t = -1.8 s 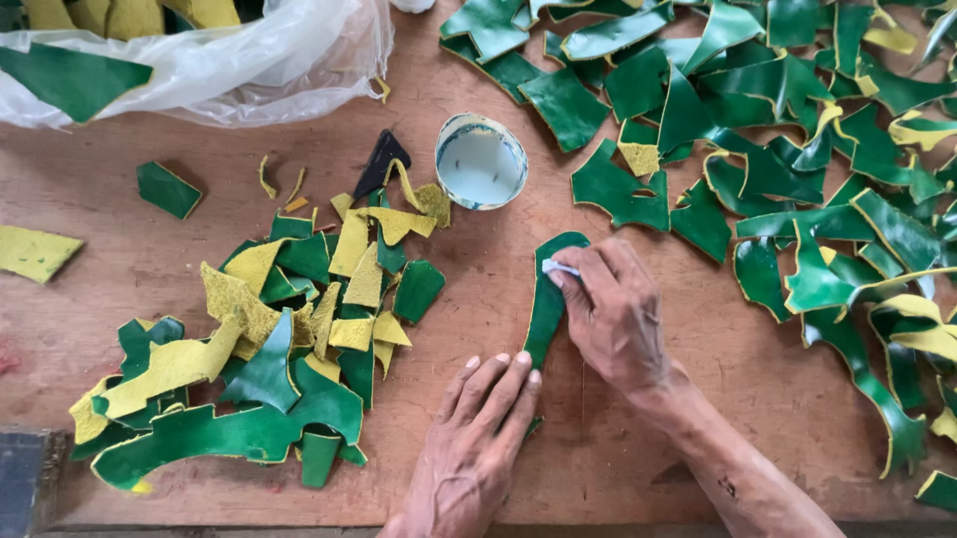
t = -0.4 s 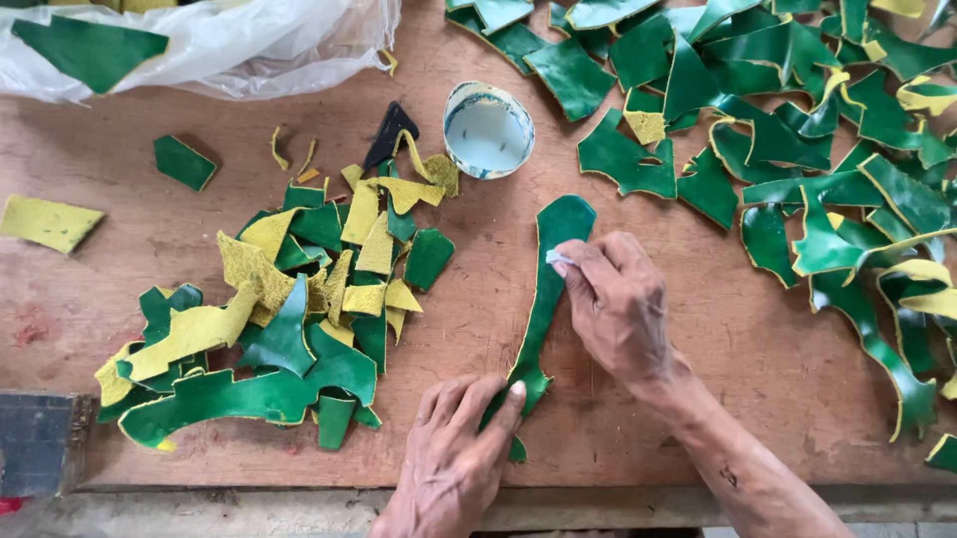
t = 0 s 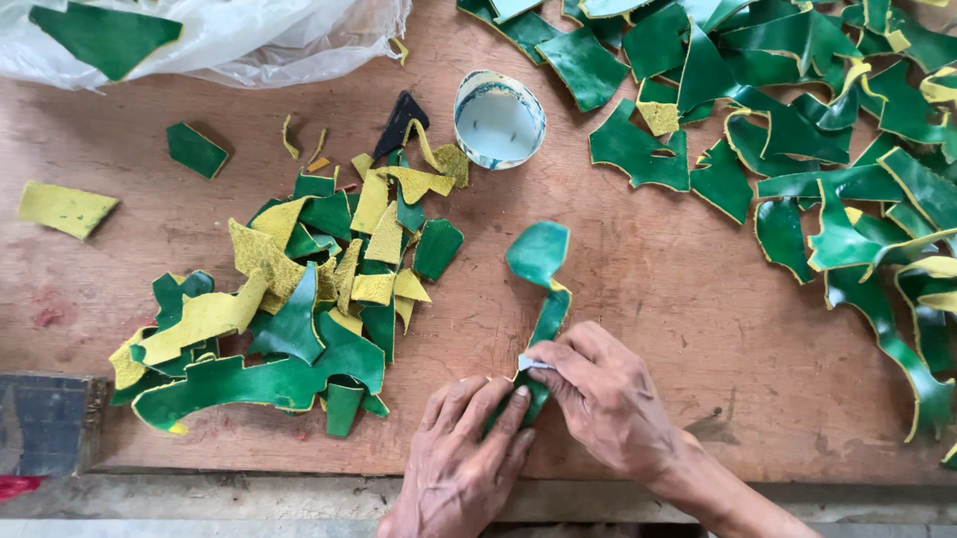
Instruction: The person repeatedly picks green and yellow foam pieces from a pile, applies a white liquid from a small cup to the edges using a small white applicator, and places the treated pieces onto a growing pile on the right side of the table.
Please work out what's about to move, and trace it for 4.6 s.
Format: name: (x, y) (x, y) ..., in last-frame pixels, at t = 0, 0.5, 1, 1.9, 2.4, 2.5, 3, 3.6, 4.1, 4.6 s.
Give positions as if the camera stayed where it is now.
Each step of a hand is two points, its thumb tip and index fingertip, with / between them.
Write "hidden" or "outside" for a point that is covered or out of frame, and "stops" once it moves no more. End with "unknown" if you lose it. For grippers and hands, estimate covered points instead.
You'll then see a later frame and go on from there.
small white applicator: (531, 363) (593, 270) (558, 288) (517, 330) (515, 378) (515, 378) (520, 391) (566, 328) (536, 340) (586, 331)
long green foam strip with rounded end: (547, 326) (574, 277) (578, 269) (581, 277) (573, 288) (576, 288) stops
left hand: (526, 435)/(520, 392) (551, 357)/(545, 311) (525, 394)/(531, 340) (515, 393)/(485, 353) (495, 386)/(516, 324) (479, 384)/(527, 321) (510, 336)/(528, 309) (512, 343)/(514, 322) stops
right hand: (535, 371)/(530, 350) (600, 283)/(603, 265) (565, 311)/(551, 294) (546, 346)/(526, 333) (546, 395)/(528, 369) (537, 395)/(531, 372) (533, 388)/(526, 370) (567, 322)/(571, 307) (540, 348)/(543, 331) (582, 342)/(587, 325)

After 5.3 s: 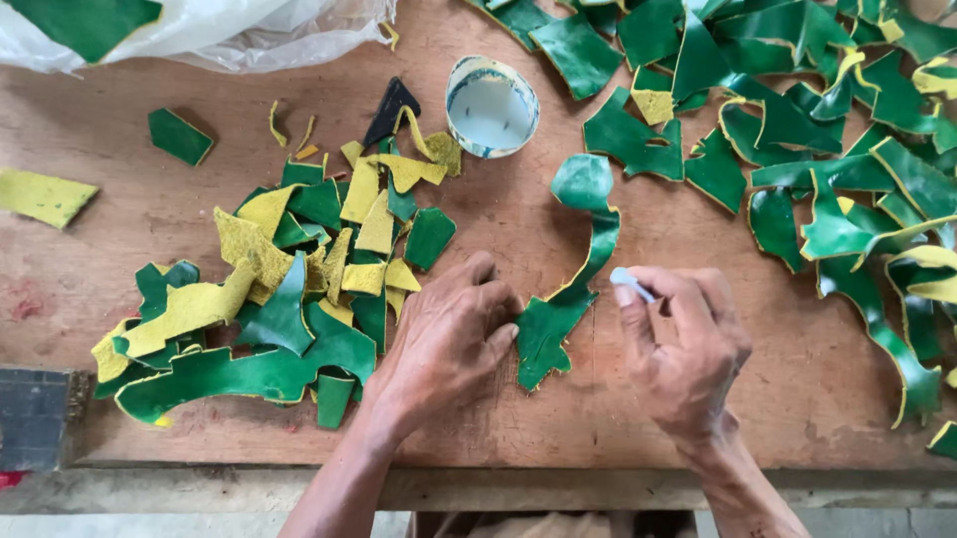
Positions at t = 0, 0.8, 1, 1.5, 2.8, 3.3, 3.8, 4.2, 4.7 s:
small white applicator: (628, 281) (541, 413) (594, 373) (549, 292) (675, 328) (675, 335) (710, 355) (725, 360) (767, 362)
long green foam strip with rounded end: (585, 278) (584, 281) (581, 278) (554, 288) (571, 241) (580, 245) (661, 257) (767, 280) outside
left hand: (513, 336)/(507, 314) (509, 326)/(509, 287) (554, 377)/(534, 268) (542, 402)/(518, 292) (583, 255)/(568, 169) (599, 262)/(572, 206) (679, 278)/(677, 180) (768, 307)/(794, 218) outside
right hand: (621, 284)/(634, 272) (552, 419)/(547, 401) (595, 382)/(596, 361) (560, 301)/(561, 282) (672, 334)/(682, 318) (672, 344)/(685, 328) (705, 365)/(722, 347) (718, 369)/(736, 355) (761, 368)/(777, 354)

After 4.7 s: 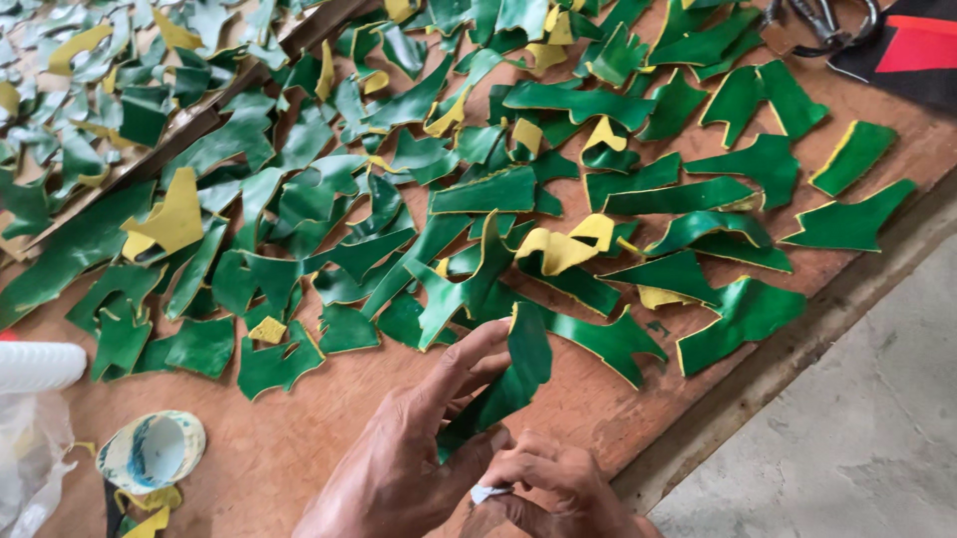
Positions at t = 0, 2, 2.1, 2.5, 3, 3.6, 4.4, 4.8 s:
small white applicator: (487, 493) hidden hidden (523, 414) (487, 449) outside outside outside
long green foam strip with rounded end: (490, 403) (848, 107) (843, 91) (843, 91) hidden hidden hidden hidden
left hand: (500, 439)/(505, 315) (811, 114)/(940, 68) (795, 98)/(910, 40) (701, 74)/(778, 25) (404, 476)/(422, 435) outside outside outside

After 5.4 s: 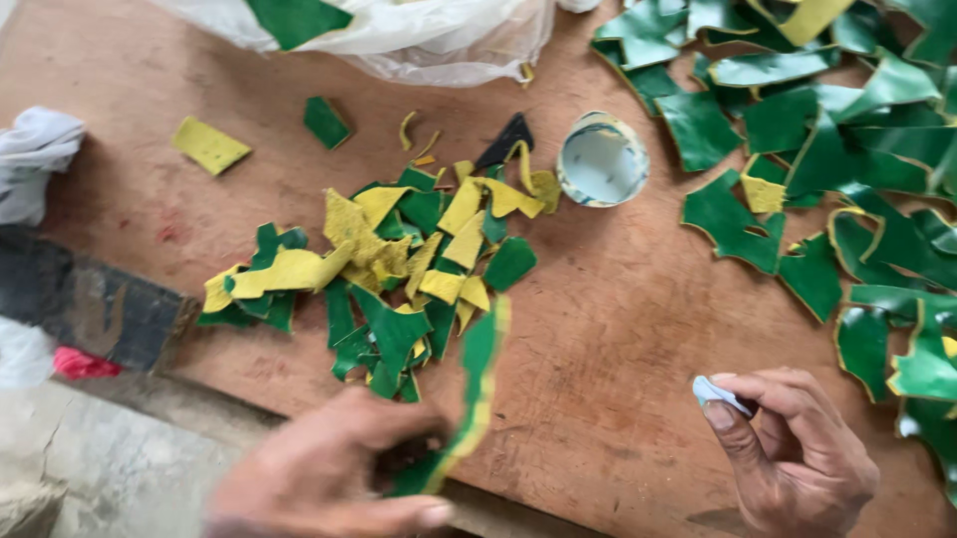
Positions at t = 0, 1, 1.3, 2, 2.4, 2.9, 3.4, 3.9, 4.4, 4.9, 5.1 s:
small white applicator: (715, 393) (846, 410) (840, 415) (810, 375) (649, 169) (628, 153) (644, 147) (646, 153) (645, 289) (664, 285) (709, 244)
jagged green foam piece with hooked end: (467, 411) (611, 423) (653, 360) (647, 369) (637, 373) (626, 333) (631, 326) (634, 325) (629, 335) (630, 338) (633, 327)
left hand: (436, 515)/(438, 423) (741, 386)/(753, 291) (763, 421)/(791, 325) outside (636, 338)/(678, 301) (600, 329)/(639, 267) (611, 307)/(633, 257) (614, 301)/(626, 263) (612, 300)/(614, 275) stops
right hand: (709, 397)/(734, 376) (842, 409)/(869, 400) (830, 419)/(869, 408) (797, 376)/(838, 358) (650, 179)/(654, 155) (639, 163)/(619, 140) (649, 150)/(639, 138) (647, 168)/(641, 145) (659, 287)/(654, 266) (682, 277)/(691, 257) (699, 264)/(706, 251)

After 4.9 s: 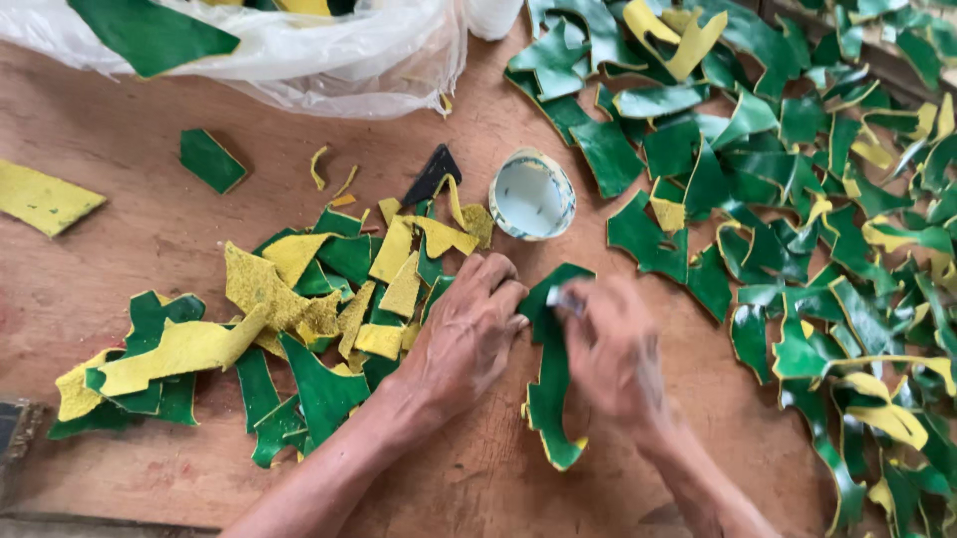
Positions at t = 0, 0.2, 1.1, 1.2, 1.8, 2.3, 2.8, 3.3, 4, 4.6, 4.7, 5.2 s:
small white applicator: (562, 299) (593, 256) (520, 314) (525, 284) (537, 363) (543, 347) (535, 377) (527, 356) (503, 424) (537, 436) (548, 419) (583, 395)
jagged green foam piece with hooked end: (553, 363) (555, 352) (540, 368) (542, 363) (551, 342) (548, 338) (566, 339) (569, 324) (592, 354) (592, 379) (591, 379) (586, 373)
left hand: (523, 323)/(523, 300) (520, 326)/(519, 304) (523, 465)/(544, 436) (509, 462)/(541, 431) (500, 437)/(527, 397) (490, 438)/(525, 397) (499, 447)/(533, 404) (510, 441)/(512, 426) (485, 424)/(494, 406) (494, 442)/(523, 382) (512, 459)/(530, 364) (539, 445)/(544, 360)
right hand: (575, 289)/(583, 271) (586, 275)/(591, 262) (525, 313)/(523, 298) (531, 298)/(531, 283) (557, 346)/(540, 331) (567, 349)/(556, 338) (561, 376)/(542, 361) (545, 376)/(536, 361) (543, 420)/(522, 409) (556, 441)/(547, 421) (551, 430)/(556, 412) (588, 406)/(597, 392)

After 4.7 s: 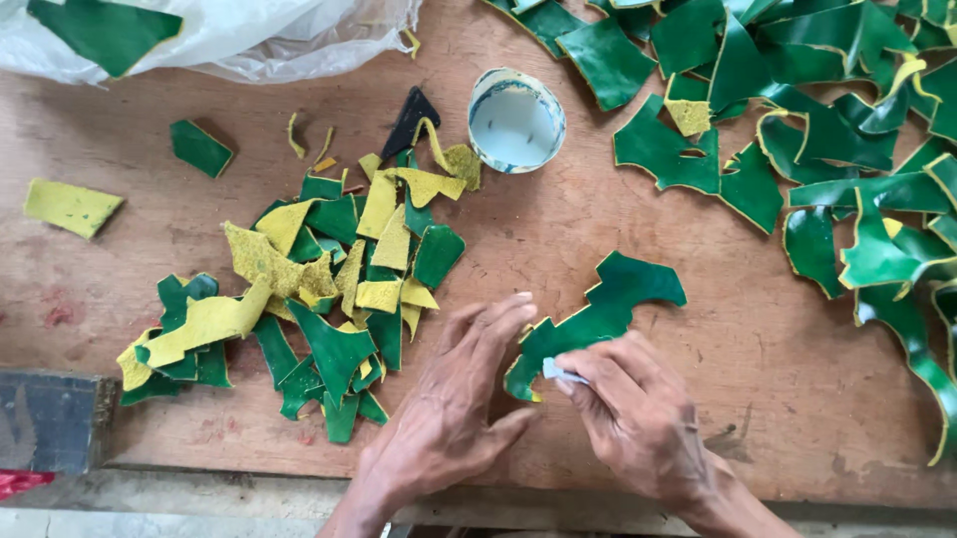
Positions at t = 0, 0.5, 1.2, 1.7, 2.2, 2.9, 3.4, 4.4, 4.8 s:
small white applicator: (558, 369) (595, 343) (664, 268) (625, 270) (700, 207) (607, 255) (686, 265) (758, 335) (821, 392)
jagged green foam piece with hooked end: (588, 326) (587, 320) (597, 321) (593, 327) (598, 325) (591, 330) (601, 321) (667, 306) (752, 352)
left hand: (519, 411)/(522, 314) (552, 396)/(544, 309) (562, 378)/(547, 316) (559, 377)/(551, 316) (558, 375)/(550, 315) (561, 370)/(549, 320) (562, 367)/(552, 311) (628, 344)/(654, 265) (699, 374)/(767, 317)
right hand: (563, 380)/(563, 362) (602, 354)/(610, 338) (655, 274)/(668, 264) (619, 273)/(632, 260) (686, 213)/(700, 205) (600, 262)/(612, 251) (680, 269)/(696, 258) (748, 339)/(770, 329) (807, 392)/(844, 385)

